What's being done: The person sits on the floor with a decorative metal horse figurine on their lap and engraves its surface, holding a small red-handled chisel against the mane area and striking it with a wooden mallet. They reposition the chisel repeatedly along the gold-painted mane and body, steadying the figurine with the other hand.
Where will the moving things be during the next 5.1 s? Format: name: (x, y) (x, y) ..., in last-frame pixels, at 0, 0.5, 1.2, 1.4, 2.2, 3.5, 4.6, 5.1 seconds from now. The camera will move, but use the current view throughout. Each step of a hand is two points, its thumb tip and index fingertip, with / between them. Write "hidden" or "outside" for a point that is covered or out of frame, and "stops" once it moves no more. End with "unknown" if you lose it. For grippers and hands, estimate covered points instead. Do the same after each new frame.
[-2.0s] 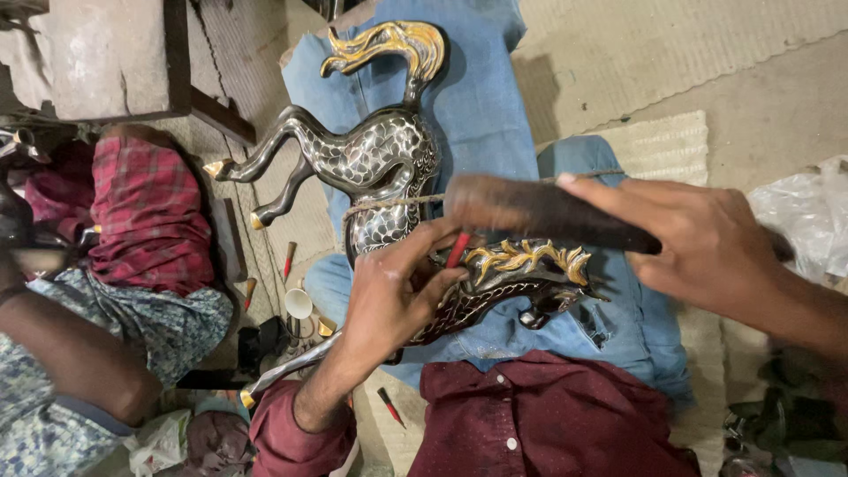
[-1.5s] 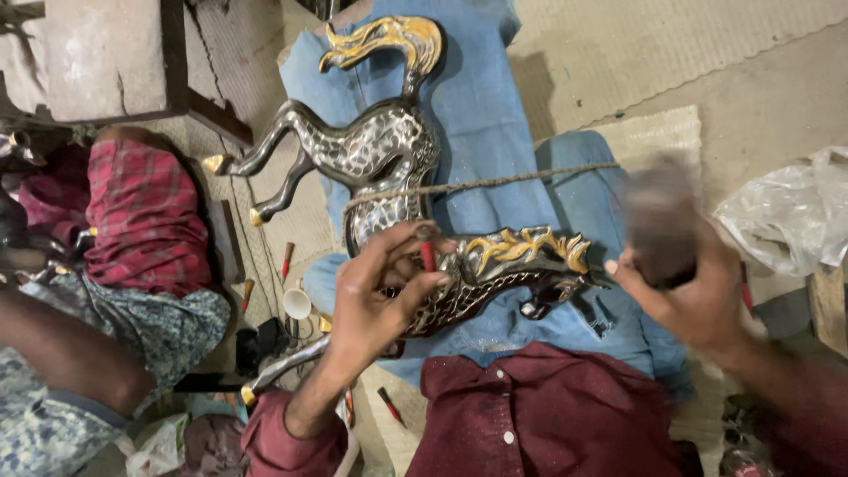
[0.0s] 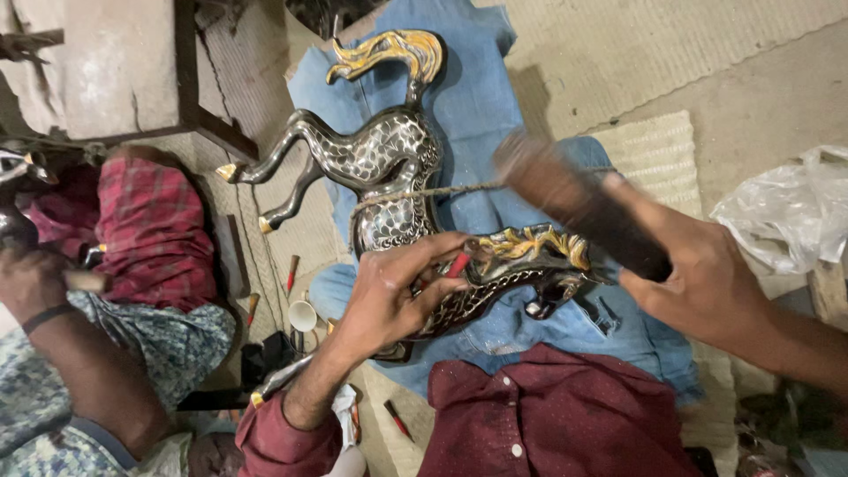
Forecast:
dark wooden mallet: (599, 219) (579, 243) (591, 246) (608, 247) (680, 168) (675, 282) (612, 266) (567, 283)
small red-handled chisel: (458, 264) (459, 266) (459, 267) (458, 268) (459, 250) (458, 273) (467, 280) (463, 284)
left hand: (460, 288)/(460, 236) (461, 289)/(464, 237) (462, 290)/(468, 239) (464, 284)/(466, 236) (460, 269)/(460, 219) (460, 297)/(466, 249) (462, 301)/(479, 258) (465, 305)/(480, 260)
right hand: (626, 273)/(592, 190) (627, 266)/(586, 196) (628, 268)/(601, 186) (635, 262)/(607, 187) (629, 240)/(657, 150) (619, 325)/(648, 314) (596, 323)/(608, 252) (600, 323)/(610, 261)

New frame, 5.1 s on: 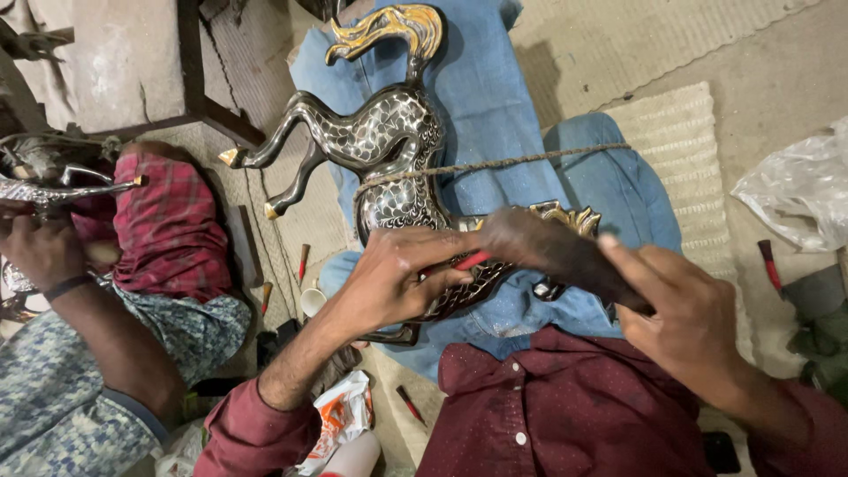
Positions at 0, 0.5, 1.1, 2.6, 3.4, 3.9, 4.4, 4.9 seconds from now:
dark wooden mallet: (576, 262) (624, 243) (623, 246) (682, 268) (601, 283) (598, 285) (605, 278) (609, 280)
small red-handled chisel: (468, 262) (474, 259) (467, 243) (465, 264) (470, 268) stops
left hand: (470, 284)/(485, 237) (470, 284)/(488, 238) (465, 271)/(474, 217) (465, 289)/(484, 240) (464, 294)/(489, 248) stops
right hand: (612, 302)/(622, 237) (618, 308)/(629, 227) (628, 296)/(648, 222) (619, 311)/(657, 292) (598, 322)/(642, 266) (601, 315)/(621, 273) (603, 318)/(623, 272) (608, 313)/(629, 262)

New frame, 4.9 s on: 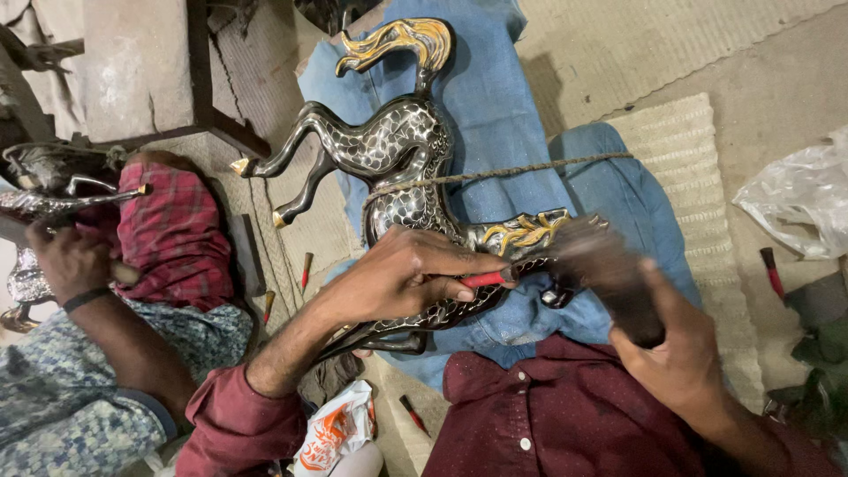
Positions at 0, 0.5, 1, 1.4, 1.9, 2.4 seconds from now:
dark wooden mallet: (616, 288) (695, 273) (685, 262) (610, 292) (669, 296) (738, 315)
small red-handled chisel: (482, 280) (485, 263) (487, 272) (472, 259) (455, 261) (456, 269)
left hand: (471, 304)/(502, 261) (479, 290)/(499, 236) (479, 292)/(511, 248) (471, 287)/(496, 241) (449, 290)/(465, 236) (453, 297)/(477, 246)
right hand: (616, 321)/(636, 269) (624, 312)/(657, 282) (608, 326)/(639, 278) (612, 325)/(647, 279) (613, 323)/(647, 308) (621, 319)/(661, 299)

